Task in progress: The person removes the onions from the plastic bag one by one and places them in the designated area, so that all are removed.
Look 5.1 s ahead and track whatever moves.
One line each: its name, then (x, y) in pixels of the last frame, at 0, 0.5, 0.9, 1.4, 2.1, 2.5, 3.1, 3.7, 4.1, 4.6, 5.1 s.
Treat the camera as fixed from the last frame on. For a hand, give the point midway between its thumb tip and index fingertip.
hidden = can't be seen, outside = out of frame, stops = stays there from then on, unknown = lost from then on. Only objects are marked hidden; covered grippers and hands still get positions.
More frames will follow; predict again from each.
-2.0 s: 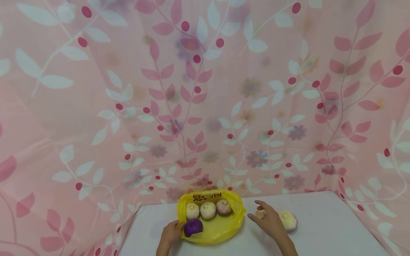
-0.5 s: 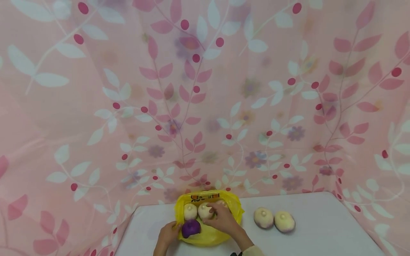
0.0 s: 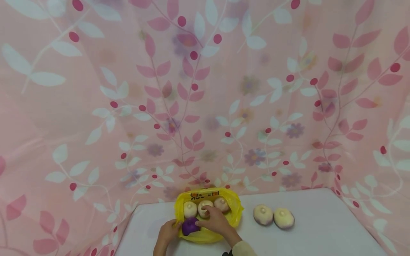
purple onion: (190, 226) (190, 226) (191, 227) (195, 225) (207, 216) (216, 211) (231, 207) (253, 203) (265, 201) (278, 200) (291, 203)
right hand: (197, 218) (195, 222) (192, 225) (194, 225) (206, 215) (215, 210) (232, 206) (254, 201) (267, 200) (282, 200) (296, 203)

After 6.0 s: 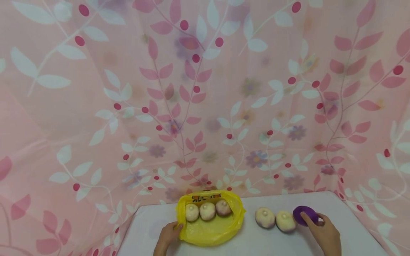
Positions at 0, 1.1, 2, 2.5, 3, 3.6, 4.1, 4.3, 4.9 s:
purple onion: (306, 215) (308, 223) stops
right hand: (311, 216) (315, 225) (316, 231) (320, 226) (314, 217) (299, 212) (284, 211) (278, 211) (265, 212)

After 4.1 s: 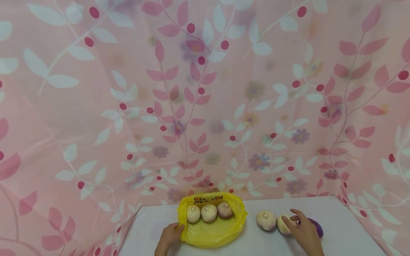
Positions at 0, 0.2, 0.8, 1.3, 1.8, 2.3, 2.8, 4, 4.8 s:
right hand: (287, 215) (280, 215) (267, 215) (254, 215) (240, 216) (230, 215) (222, 215) (200, 215) (195, 217)

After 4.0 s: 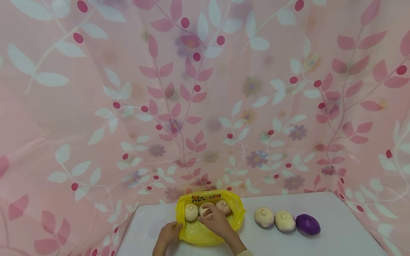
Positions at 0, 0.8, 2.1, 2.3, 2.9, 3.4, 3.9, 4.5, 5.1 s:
right hand: (198, 214) (193, 215) (189, 212) (189, 213) (190, 213) (189, 212) (189, 212) (190, 212) (190, 208)

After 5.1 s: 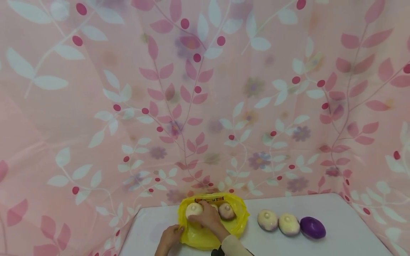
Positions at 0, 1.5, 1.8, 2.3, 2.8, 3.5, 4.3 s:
pale white onion: (195, 212) (214, 216) (221, 218) (232, 219) (244, 223) (258, 231) (270, 241)
right hand: (192, 211) (210, 216) (218, 218) (231, 218) (244, 223) (259, 230) (268, 242)

